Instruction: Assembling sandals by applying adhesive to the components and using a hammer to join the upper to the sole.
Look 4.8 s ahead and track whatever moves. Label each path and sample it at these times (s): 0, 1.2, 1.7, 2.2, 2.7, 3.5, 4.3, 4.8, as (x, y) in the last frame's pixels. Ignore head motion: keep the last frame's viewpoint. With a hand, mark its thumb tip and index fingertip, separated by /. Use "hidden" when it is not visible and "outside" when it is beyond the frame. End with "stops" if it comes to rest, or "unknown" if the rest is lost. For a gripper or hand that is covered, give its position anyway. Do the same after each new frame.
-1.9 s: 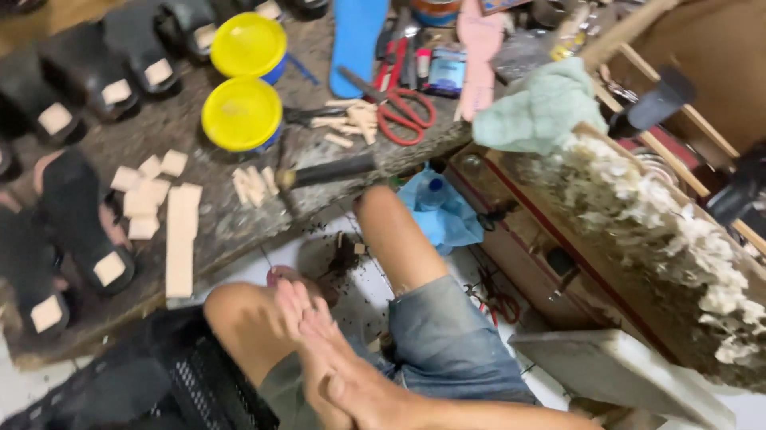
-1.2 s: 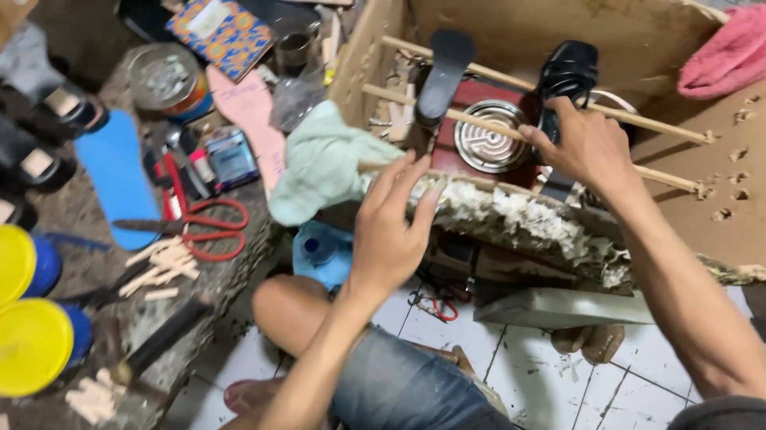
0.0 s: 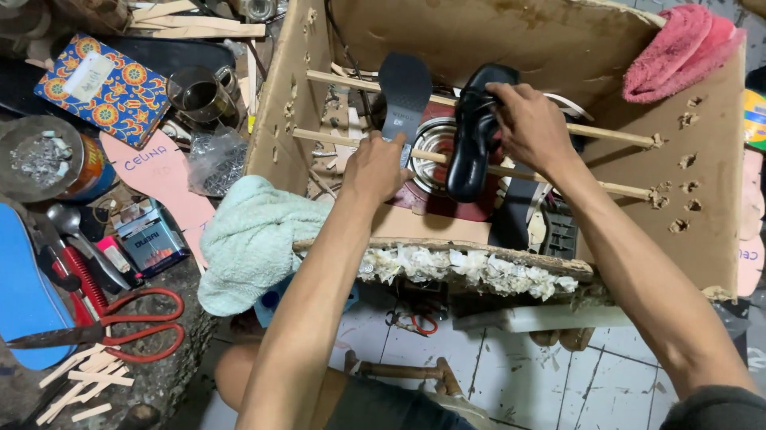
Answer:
black strappy sandal upper with pink underside: (476, 129) (476, 127) (468, 128) (500, 105) (507, 111) (502, 116) outside outside
black heeled sole: (405, 105) (411, 105) (409, 105) (411, 106) (411, 106) (415, 107) (247, 307) hidden
left hand: (408, 178)/(402, 150) (405, 190)/(405, 144) (403, 188)/(401, 146) (407, 184)/(402, 146) (411, 187)/(404, 146) (422, 184)/(413, 143) outside outside
right hand: (504, 119)/(490, 88) (483, 115)/(477, 123) (490, 118)/(486, 122) (540, 84)/(548, 80) (507, 99)/(535, 83) (503, 103)/(530, 90) (361, 379)/(353, 368) outside

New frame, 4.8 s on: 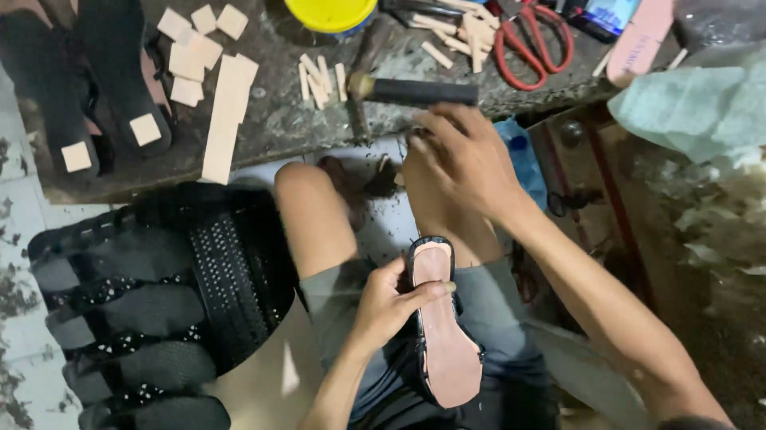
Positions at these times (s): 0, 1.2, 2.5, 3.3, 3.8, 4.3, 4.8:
black strappy sandal upper with pink underside: (440, 320) (434, 273) (448, 290) (398, 265) (401, 271) stops
hammer with black handle: (401, 91) (537, 251) (554, 250) (566, 255) (582, 263) (558, 299) (528, 343)
left hand: (443, 291)/(428, 283) (448, 256)/(443, 244) (447, 277)/(440, 265) (381, 274)/(363, 258) (380, 285)/(367, 271) (379, 290)/(371, 280) (385, 287)/(371, 274)
right hand: (417, 145)/(413, 119) (516, 261)/(527, 288) (515, 263)/(507, 302) (560, 274)/(534, 278) (547, 274)/(529, 293) (539, 311)/(518, 340) (507, 352)/(502, 371)

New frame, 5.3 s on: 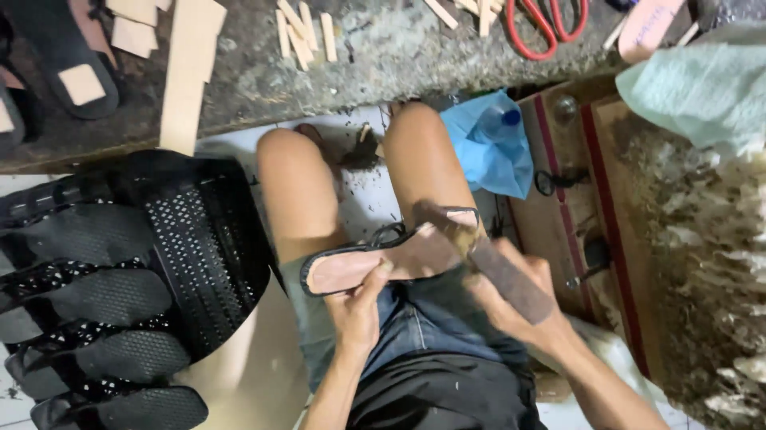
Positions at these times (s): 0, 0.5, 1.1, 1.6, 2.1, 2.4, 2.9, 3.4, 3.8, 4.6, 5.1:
black strappy sandal upper with pink underside: (393, 256) (384, 238) (369, 226) (384, 240) stops
hammer with black handle: (476, 248) (406, 48) (431, 64) stops
small beige strip: (328, 37) (328, 37) (333, 42) (358, 242) (395, 300) (398, 292) (415, 328) (413, 312) (404, 298) (412, 290) (428, 320)
left hand: (381, 270)/(371, 259) (344, 263)/(329, 247) (301, 238)/(280, 219) (352, 242)/(352, 225) (388, 309)/(375, 276) (388, 301)/(387, 291) (405, 334)/(399, 321) (390, 360)/(406, 329) (396, 352)/(400, 322) (407, 351)/(410, 318) (407, 346)/(409, 325)
right hand: (469, 272)/(470, 257) (412, 71)/(425, 31) (320, 44)/(329, 25) (356, 273)/(356, 253) (416, 320)/(403, 303) (405, 327)/(399, 311) (432, 334)/(416, 315) (431, 333)/(424, 322) (420, 330)/(413, 319) (427, 318)/(425, 311) (428, 336)/(420, 324)

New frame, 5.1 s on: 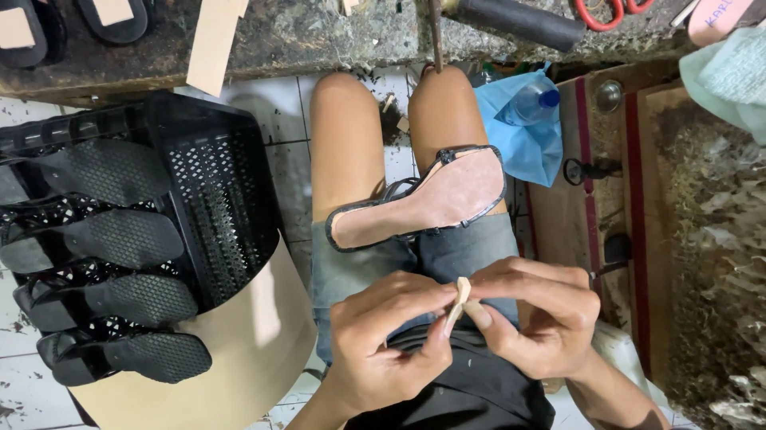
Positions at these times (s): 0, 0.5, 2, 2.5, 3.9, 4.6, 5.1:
black strappy sandal upper with pink underside: (419, 205) (419, 205) (419, 205) (419, 205) (404, 209) (398, 208) (397, 204)
small beige strip: (463, 290) (457, 280) (468, 280) (466, 278) (380, 216) (374, 215) (372, 213)
left hand: (448, 312)/(452, 291) (443, 297)/(450, 283) (460, 308)/(462, 291) (449, 292)/(455, 279) (365, 249)/(365, 250) (372, 252)/(370, 251) (374, 252)/(373, 250)
right hand: (469, 305)/(459, 292) (468, 287)/(457, 289) (476, 304)/(469, 295) (475, 281)/(468, 278) (405, 210)/(398, 207) (399, 211)/(392, 212) (398, 211)/(392, 211)

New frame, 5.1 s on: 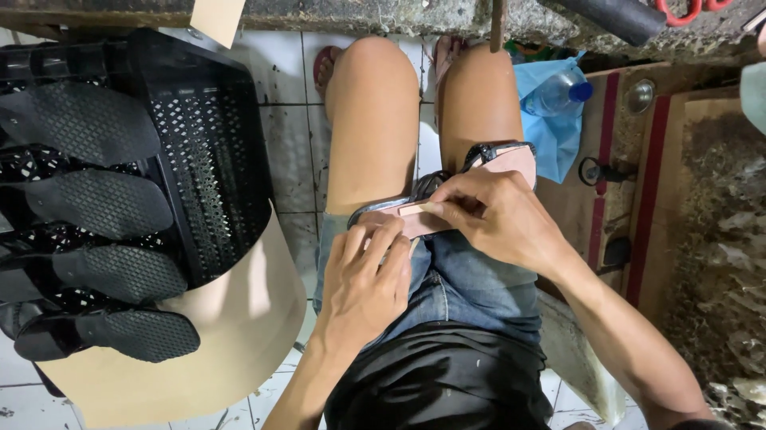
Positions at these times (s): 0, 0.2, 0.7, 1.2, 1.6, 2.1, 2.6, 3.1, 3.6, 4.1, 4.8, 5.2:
black strappy sandal upper with pink underside: (440, 201) (440, 200) (455, 207) (455, 207) (455, 207) (451, 206) (456, 200) (465, 201) (497, 229) (617, 338) outside (733, 331)
small beige strip: (414, 209) (415, 208) (424, 210) (428, 211) (428, 211) (428, 211) (433, 207) (444, 207) (529, 244) (678, 366) outside outside
small beige strip: hidden hidden hidden (453, 276) (454, 288) (424, 236) (432, 226) (443, 229) (520, 281) (615, 346) outside (737, 322)
left hand: (407, 250)/(404, 247) (409, 249)/(406, 245) (397, 239)/(402, 236) (434, 285)/(430, 264) (438, 305)/(429, 272) (402, 244)/(378, 201) (416, 229)/(385, 191) (429, 233)/(401, 192) (455, 249)/(428, 208) (613, 309)/(602, 293) outside outside/(746, 267)
right hand: (437, 207)/(430, 206) (433, 209)/(431, 208) (447, 216)/(447, 209) (462, 292)/(459, 274) (479, 295)/(482, 281) (446, 236)/(437, 231) (445, 226)/(452, 217) (457, 221)/(457, 209) (527, 251)/(543, 209) (626, 322)/(633, 337) outside outside

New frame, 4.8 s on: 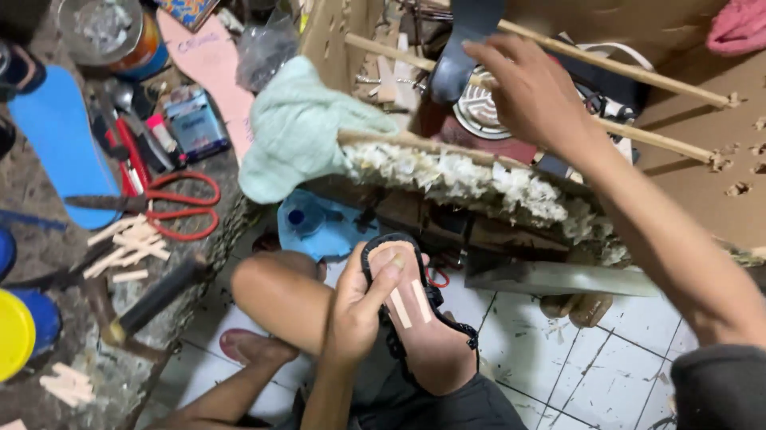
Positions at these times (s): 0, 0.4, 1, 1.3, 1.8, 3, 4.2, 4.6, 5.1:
black strappy sandal upper with pink underside: (416, 317) (391, 324) (315, 422) outside outside outside outside outside outside
black heeled sole: (464, 48) (467, 57) (459, 283) outside outside outside outside outside outside
small beige strip: (401, 309) (373, 312) (281, 427) outside hidden hidden hidden hidden hidden
small beige strip: (421, 301) (395, 308) (315, 401) hidden hidden hidden hidden hidden hidden
left hand: (395, 262)/(405, 251) (369, 268)/(375, 260) (275, 379)/(271, 346) outside/(238, 423) outside outside outside outside outside
right hand: (502, 87)/(473, 45) (490, 58)/(462, 37) (479, 249)/(477, 200) outside/(325, 389) outside outside outside outside outside/(304, 428)

